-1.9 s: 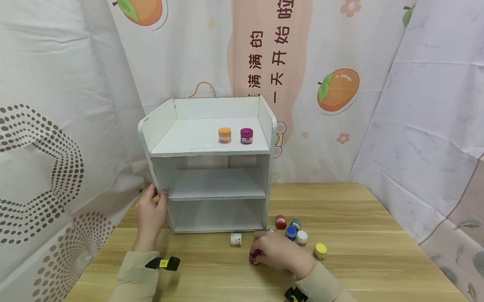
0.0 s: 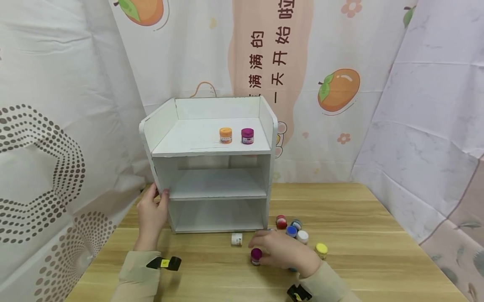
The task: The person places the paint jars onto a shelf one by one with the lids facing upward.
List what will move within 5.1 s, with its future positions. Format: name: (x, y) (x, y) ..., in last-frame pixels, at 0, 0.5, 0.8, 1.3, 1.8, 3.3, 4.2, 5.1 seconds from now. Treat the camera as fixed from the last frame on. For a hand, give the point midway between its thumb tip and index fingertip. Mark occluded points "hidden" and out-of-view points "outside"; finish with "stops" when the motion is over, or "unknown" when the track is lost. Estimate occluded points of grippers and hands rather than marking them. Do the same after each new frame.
purple paint jar: (256, 257) (256, 256) (257, 255) (258, 248) (262, 239) (220, 145) (207, 143) (202, 138)
right hand: (258, 259) (257, 260) (257, 260) (258, 255) (264, 245) (224, 147) (205, 143) (203, 138)

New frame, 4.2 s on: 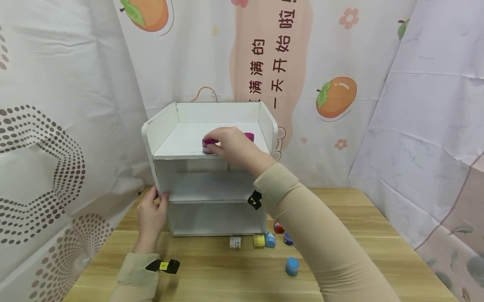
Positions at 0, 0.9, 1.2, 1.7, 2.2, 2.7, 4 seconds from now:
purple paint jar: (209, 146) (203, 141) stops
right hand: (207, 145) (205, 141) (202, 139) (204, 141) (223, 157) (250, 185) (286, 248)

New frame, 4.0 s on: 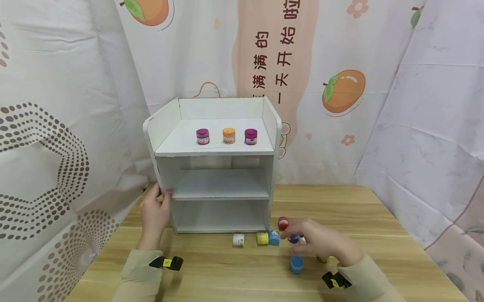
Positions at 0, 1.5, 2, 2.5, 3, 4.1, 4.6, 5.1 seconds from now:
light blue paint jar: (296, 264) (286, 261) (272, 259) (272, 259) (272, 260) (270, 257) stops
right hand: (289, 247) (288, 260) (274, 258) (273, 257) (274, 263) (273, 259) (270, 260) (269, 261)

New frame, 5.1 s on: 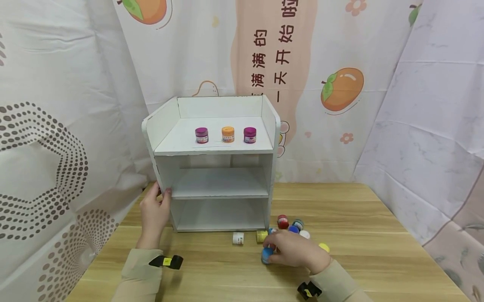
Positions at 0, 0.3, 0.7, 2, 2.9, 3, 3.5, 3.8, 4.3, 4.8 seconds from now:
light blue paint jar: (267, 255) (267, 255) (267, 256) (266, 252) (257, 238) (252, 231) (235, 203) (224, 183) (204, 153) (187, 141)
right hand: (269, 259) (268, 256) (271, 250) (268, 257) (261, 241) (255, 236) (240, 209) (228, 189) (206, 157) (186, 142)

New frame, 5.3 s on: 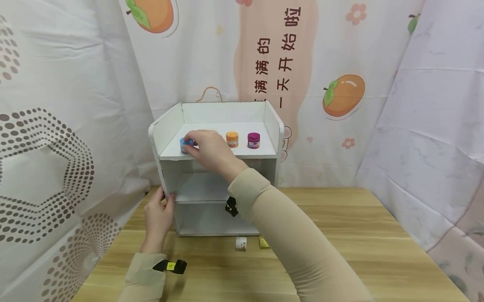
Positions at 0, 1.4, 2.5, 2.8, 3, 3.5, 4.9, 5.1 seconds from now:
right hand: (185, 146) (184, 143) (239, 179) (256, 187) (267, 192) (286, 202) (299, 231) (298, 234)

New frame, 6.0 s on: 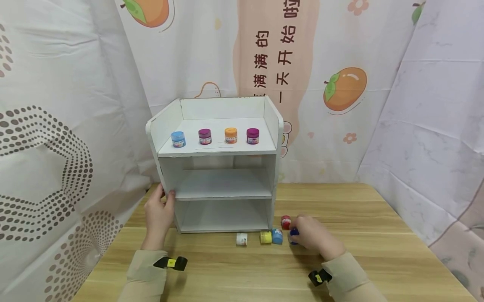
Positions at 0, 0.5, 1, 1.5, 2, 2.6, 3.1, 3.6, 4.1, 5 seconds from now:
dark blue paint jar: (294, 237) (293, 244) (293, 246) (292, 246) (292, 245) (291, 245) (292, 246) (291, 246) (291, 246) (292, 238)

